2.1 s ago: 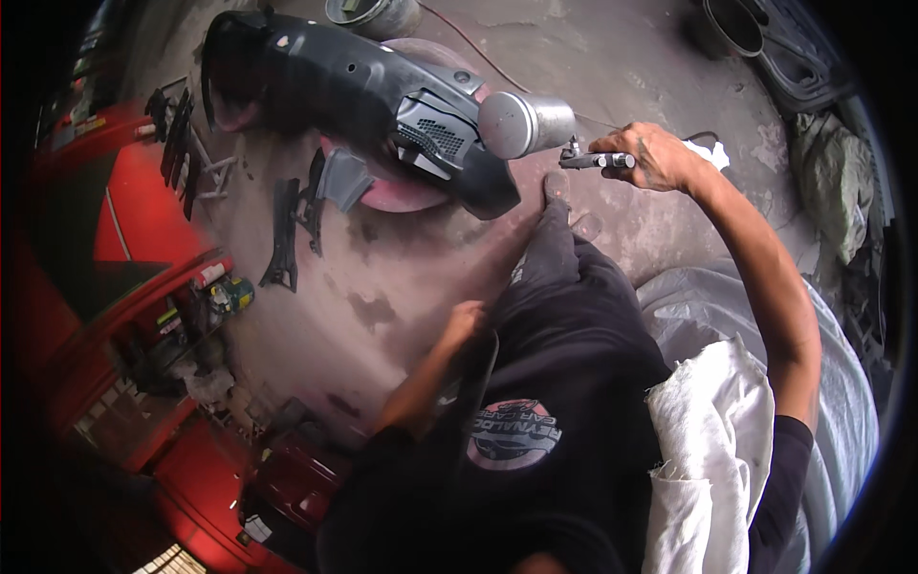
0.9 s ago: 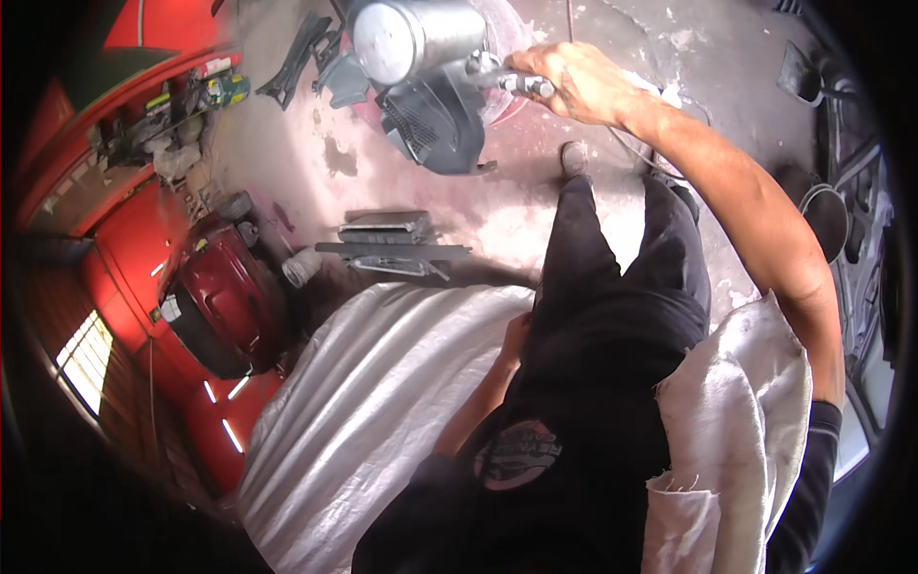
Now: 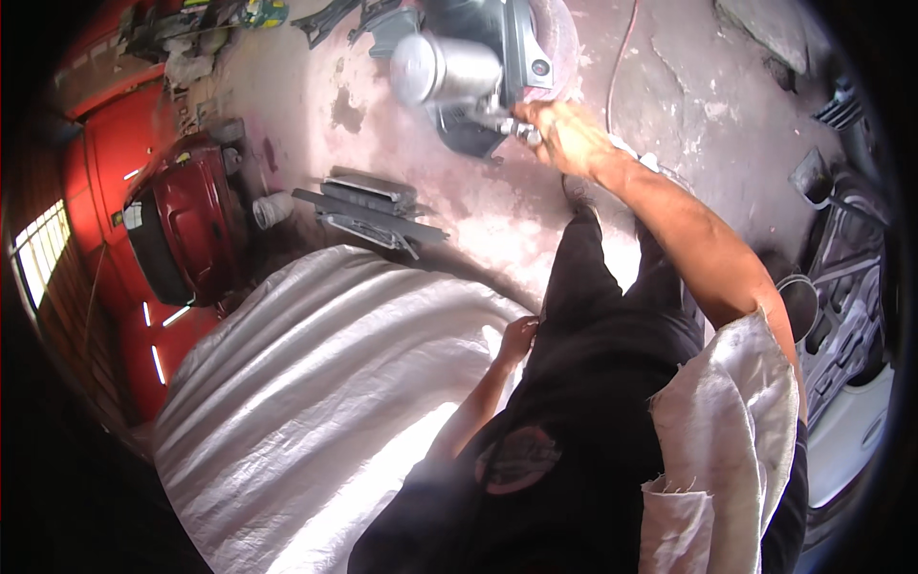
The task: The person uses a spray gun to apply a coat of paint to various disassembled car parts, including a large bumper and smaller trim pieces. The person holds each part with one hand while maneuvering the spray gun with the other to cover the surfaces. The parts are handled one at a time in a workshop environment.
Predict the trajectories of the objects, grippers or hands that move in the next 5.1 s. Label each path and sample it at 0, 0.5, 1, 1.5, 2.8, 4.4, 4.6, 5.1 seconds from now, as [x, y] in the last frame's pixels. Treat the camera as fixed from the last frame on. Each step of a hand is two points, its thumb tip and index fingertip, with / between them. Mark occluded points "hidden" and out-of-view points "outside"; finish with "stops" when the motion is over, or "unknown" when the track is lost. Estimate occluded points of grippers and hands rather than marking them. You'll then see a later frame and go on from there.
metal spray gun with paint cup: [473, 92] [470, 200] [415, 28] outside [341, 83] [354, 60] [359, 60] [368, 57]
thin air hose: [617, 69] [587, 114] [508, 36] [518, 150] [426, 204] [393, 187] [388, 186] [387, 191]
left hand: [536, 324]/[541, 318] [547, 326]/[553, 319] [577, 212]/[564, 172] [524, 153]/[529, 131] [423, 220]/[445, 207] [387, 201]/[402, 198] [378, 200]/[396, 197] [378, 201]/[396, 200]
right hand: [537, 141]/[520, 116] [525, 234]/[513, 212] [420, 82]/[433, 62] [416, 28]/[428, 16] [345, 125]/[352, 107] [351, 98]/[363, 82] [349, 98]/[366, 86] [352, 90]/[363, 83]

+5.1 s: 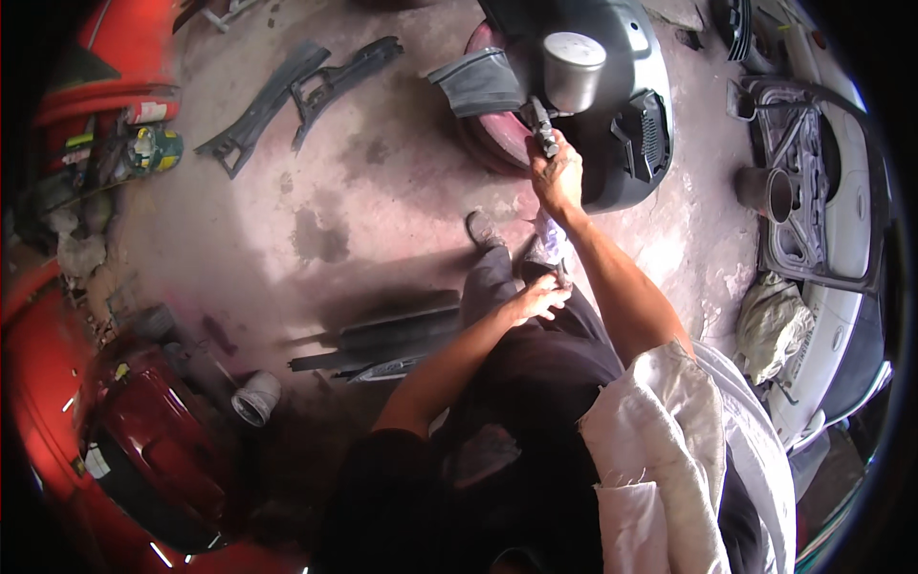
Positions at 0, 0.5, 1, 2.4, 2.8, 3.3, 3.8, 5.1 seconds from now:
metal spray gun with paint cup: [561, 98] [579, 151] [521, 158] [452, 63] [484, 33] [442, 38] [421, 78] [422, 109]
thin air hose: [562, 278] [561, 302] [497, 304] [352, 178] [365, 144] [339, 140] hidden hidden
left hand: [569, 292]/[570, 284] [566, 313]/[563, 305] [502, 305]/[502, 302] [344, 175]/[349, 183] [353, 144]/[371, 150] [324, 139]/[346, 143] [284, 135]/[297, 142] [270, 119]/[279, 124]
right hand: [531, 147]/[538, 137] [546, 189]/[553, 183] [483, 196]/[492, 190] [403, 72]/[416, 81] [437, 35]/[448, 55] [401, 50]/[408, 61] [377, 86]/[382, 98] [372, 124]/[384, 134]

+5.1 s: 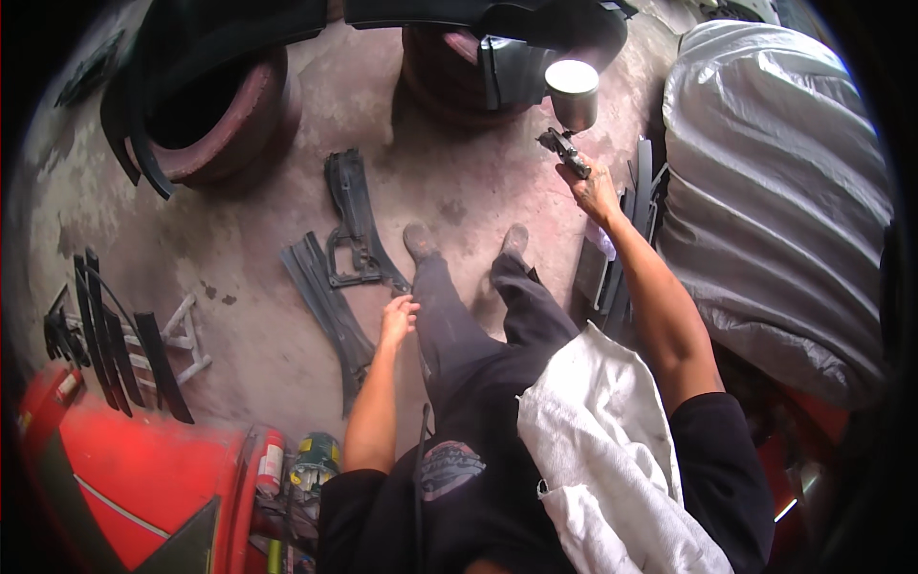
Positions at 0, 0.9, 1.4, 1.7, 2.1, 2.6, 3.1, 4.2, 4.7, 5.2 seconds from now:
metal spray gun with paint cup: [569, 121] [534, 166] [476, 209] [453, 215] [467, 219] [467, 303] [546, 376] [579, 481] [588, 484] [623, 467]
black plastic cowl panel with vent grille and open frame: [356, 224] [356, 224] [356, 224] [357, 247] [358, 244] [401, 323] [485, 406] [563, 457] [591, 471] [607, 473]
thin air hose: hidden [564, 174] [516, 196] [480, 196] [485, 181] [552, 241] [619, 225] hidden hidden hidden
left hand: [407, 303]/[411, 296] [569, 328]/[560, 312] [483, 318]/[484, 319] [360, 272]/[366, 277] [377, 281]/[372, 282] [383, 351]/[357, 359] [478, 400]/[455, 414] [561, 442]/[554, 455] [579, 453]/[576, 462] [590, 467]/[580, 465]
right hand: [559, 168]/[566, 164] [530, 215]/[530, 205] [486, 248]/[482, 235] [464, 250]/[455, 239] [478, 258]/[467, 245] [509, 320]/[491, 308] [592, 366]/[569, 357] [608, 460]/[603, 459] [615, 454]/[610, 451] [651, 436]/[639, 438]

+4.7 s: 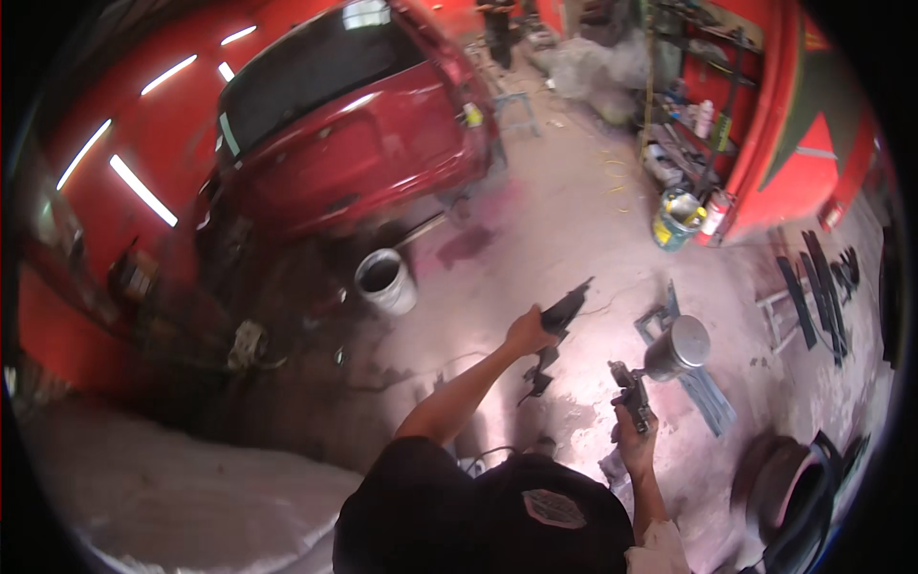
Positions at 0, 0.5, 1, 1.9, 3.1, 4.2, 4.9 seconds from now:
metal spray gun with paint cup: [656, 367] [656, 420] [690, 435] [680, 451] [658, 452] [679, 469] [703, 448]
black plastic cowl panel with vent grille and open frame: [556, 327] [602, 364] [628, 387] [636, 394] [608, 423] [632, 412] [650, 399]
left hand: [557, 342]/[541, 317] [592, 353]/[582, 342] [619, 341]/[624, 355] [636, 344]/[634, 357] [634, 355]/[633, 378] [625, 364]/[626, 378] [636, 396]/[638, 384]
right hand: [620, 409]/[617, 406] [619, 466]/[622, 453] [651, 478]/[656, 469] [641, 493]/[644, 480] [635, 520]/[641, 496] [636, 518]/[641, 504] [664, 489]/[677, 481]

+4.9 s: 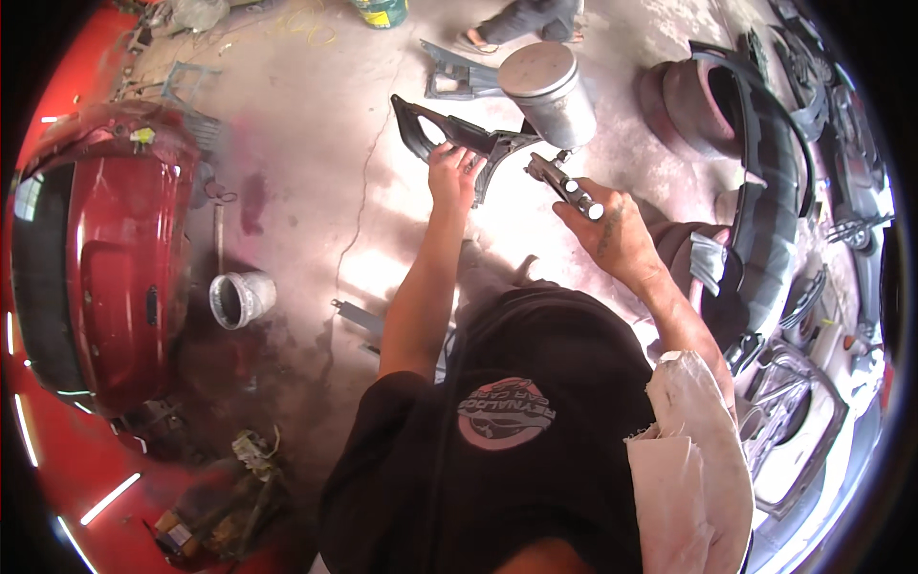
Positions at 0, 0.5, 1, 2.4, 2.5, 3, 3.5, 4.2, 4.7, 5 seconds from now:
metal spray gun with paint cup: [556, 132] [541, 96] [566, 102] [608, 137] [603, 152] [566, 156] [553, 151] [590, 173] [595, 160] [617, 186]
black plastic cowl panel with vent grille and open frame: [473, 141] [473, 139] [467, 160] [434, 173] [433, 175] [436, 154] [430, 152] [424, 118] [416, 106] [399, 103]
thin air hose: hidden hidden hidden hidden hidden [683, 299] [678, 309] [658, 314] [677, 303] [657, 314]
left hand: [458, 152]/[449, 142] [464, 150]/[457, 139] [445, 147]/[447, 144] [354, 155]/[377, 152] [348, 160]/[371, 155] [367, 125]/[393, 117] [372, 110]/[402, 117] [325, 89]/[358, 100] [305, 93]/[350, 102] [272, 91]/[311, 93]
right hand: [562, 206]/[570, 184] [543, 165]/[552, 152] [557, 164]/[568, 155] [600, 191]/[582, 183] [595, 203]/[578, 190] [565, 223]/[556, 223] [556, 226]/[545, 210] [565, 214]/[562, 211] [578, 214]/[567, 212] [587, 205]/[582, 216]

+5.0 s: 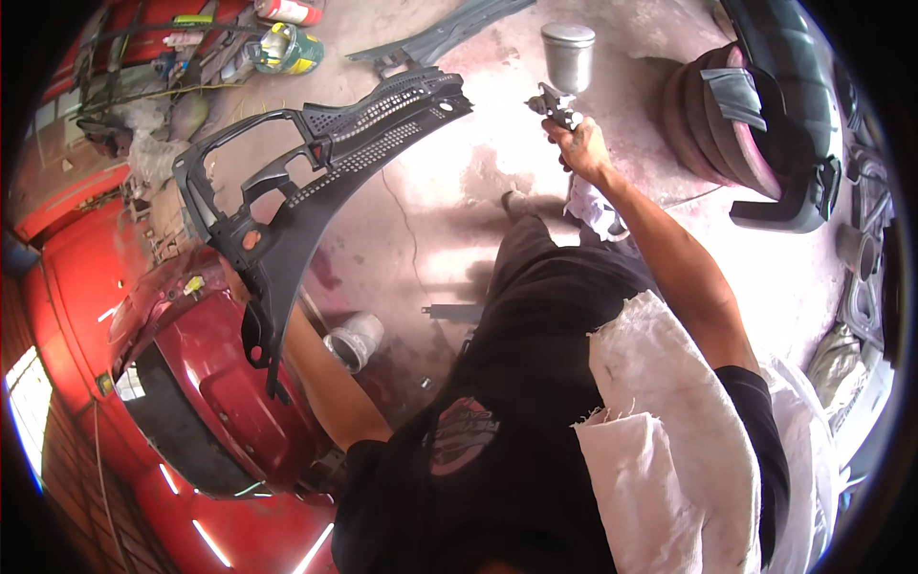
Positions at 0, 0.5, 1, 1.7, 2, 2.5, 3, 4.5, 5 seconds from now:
metal spray gun with paint cup: [565, 83] [499, 105] [432, 149] [432, 160] [455, 166] [444, 118] [523, 76] [537, 28] [569, 40]
black plastic cowl panel with vent grille and open frame: [313, 175] [316, 165] [328, 156] [344, 170] [344, 149] [356, 148] [363, 150] [390, 141] [391, 161]
thin air hose: [691, 198] [689, 204] [677, 203] [672, 193] [680, 200] [670, 187] [697, 181] hidden hidden
left hand: [224, 250]/[248, 228] [237, 236]/[258, 217] [267, 176]/[281, 154] [297, 143]/[315, 130] [288, 153]/[307, 140] [308, 163]/[327, 149] [289, 193]/[314, 180] [272, 240]/[292, 217] [277, 235]/[297, 218]
right hand: [547, 124]/[552, 137] [530, 176]/[522, 173] [486, 217]/[498, 205] [494, 230]/[484, 200] [504, 245]/[501, 217] [492, 214]/[493, 187] [542, 136]/[536, 135] [563, 91]/[562, 99] [589, 96]/[593, 106]

